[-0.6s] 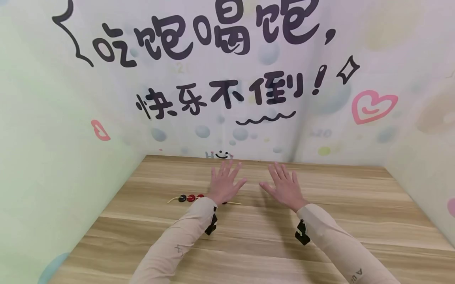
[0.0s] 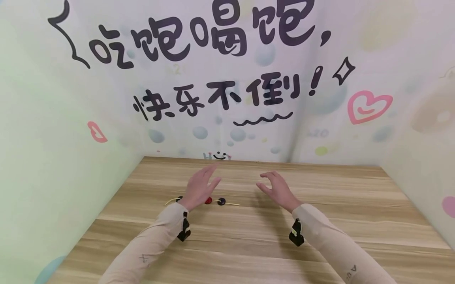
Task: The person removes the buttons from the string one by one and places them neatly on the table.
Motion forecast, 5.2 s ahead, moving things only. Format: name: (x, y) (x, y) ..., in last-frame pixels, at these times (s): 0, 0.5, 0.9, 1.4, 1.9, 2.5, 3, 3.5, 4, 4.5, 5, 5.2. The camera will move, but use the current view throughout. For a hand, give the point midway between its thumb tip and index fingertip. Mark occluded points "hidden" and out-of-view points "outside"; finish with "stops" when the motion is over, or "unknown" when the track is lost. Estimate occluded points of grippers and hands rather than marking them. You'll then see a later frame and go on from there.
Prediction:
yellow string: (215, 201) (215, 201) (215, 201) (201, 198) (198, 197) (198, 198) (204, 199) (220, 200) (234, 202) (242, 202) (248, 202) (249, 201)
black button: (180, 199) (180, 199) (180, 199) (180, 200) (180, 200) (180, 199) (183, 200) (197, 200) (212, 201) (221, 201) (227, 202) (228, 202)
red button: (189, 199) (189, 199) (189, 199) (189, 199) (189, 199) (189, 199) (193, 200) (206, 200) (222, 201) (231, 202) (237, 202) (238, 202)
red button: (198, 199) (198, 199) (198, 199) (198, 199) (198, 199) (199, 199) (203, 200) (217, 200) (233, 201) (241, 203) (247, 202) (248, 202)
red button: (208, 200) (208, 200) (208, 200) (208, 200) (208, 200) (208, 200) (214, 201) (228, 201) (243, 203) (253, 204) (258, 204) (260, 204)
black button: (221, 201) (221, 201) (221, 201) (221, 202) (222, 201) (222, 201) (229, 200) (243, 202) (259, 204) (267, 204) (274, 204) (274, 204)
left hand: (218, 171) (196, 178) (182, 186) (174, 199) (171, 202) (171, 201) (173, 198) (186, 197) (201, 199) (211, 200) (217, 200) (218, 200)
right hand: (258, 180) (244, 187) (236, 195) (233, 201) (233, 204) (236, 202) (242, 200) (257, 202) (274, 205) (282, 205) (288, 205) (290, 205)

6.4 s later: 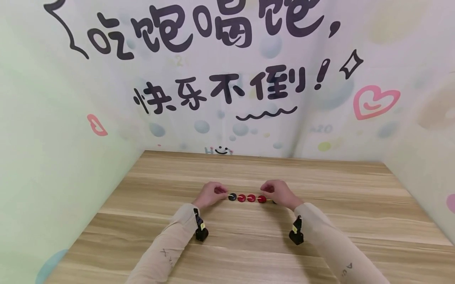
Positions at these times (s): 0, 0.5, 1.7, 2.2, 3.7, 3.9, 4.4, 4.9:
yellow string: (256, 198) (238, 196) (234, 193) (235, 192) (247, 195) (248, 195) (248, 195) (246, 191)
black button: (232, 197) (232, 197) (236, 195) (240, 192) (243, 190) (243, 190) (244, 190) (240, 188)
left hand: (227, 194) (227, 196) (231, 190) (231, 194) (241, 191) stops
right hand: (261, 191) (239, 194) (237, 195) (240, 191) (243, 190) stops

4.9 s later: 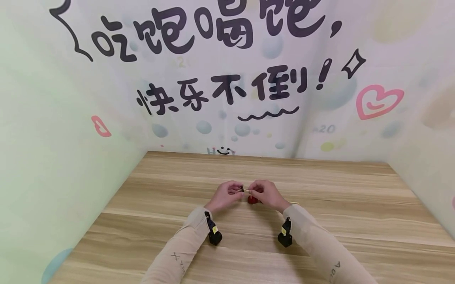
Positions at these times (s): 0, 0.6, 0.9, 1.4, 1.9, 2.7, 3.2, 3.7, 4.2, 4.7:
black button: (242, 189) (232, 186) (226, 186) (220, 192) (218, 195) stops
left hand: (243, 189) (232, 188) (227, 188) (221, 193) (219, 196) (232, 192) (246, 193) (244, 190) (247, 191) (247, 194)

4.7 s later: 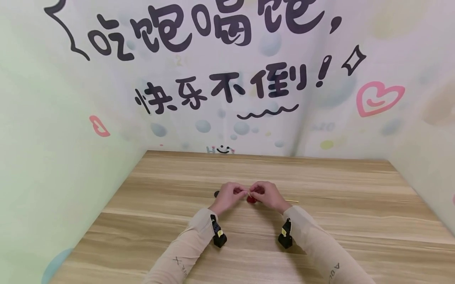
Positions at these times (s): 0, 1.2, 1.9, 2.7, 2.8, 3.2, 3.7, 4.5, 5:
red button: (251, 200) (251, 196) (251, 197) (251, 196) (251, 196) (250, 196) (251, 192) (250, 193) (239, 191)
right hand: (249, 193) (248, 198) (251, 203) (252, 196) (251, 196) (250, 197) (251, 193) stops

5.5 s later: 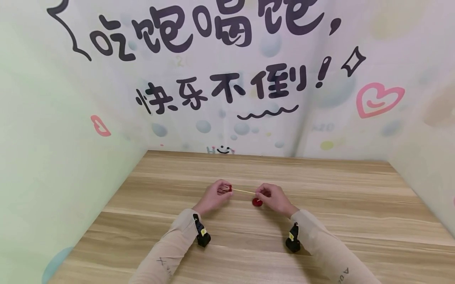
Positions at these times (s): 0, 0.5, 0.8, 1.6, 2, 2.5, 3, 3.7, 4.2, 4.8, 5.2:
red button: (230, 189) (222, 187) (215, 190) (209, 193) stops
left hand: (231, 190) (223, 189) (216, 192) (211, 195) (211, 194) (214, 187) (242, 192) (247, 191) (246, 188) (250, 197) (249, 195)

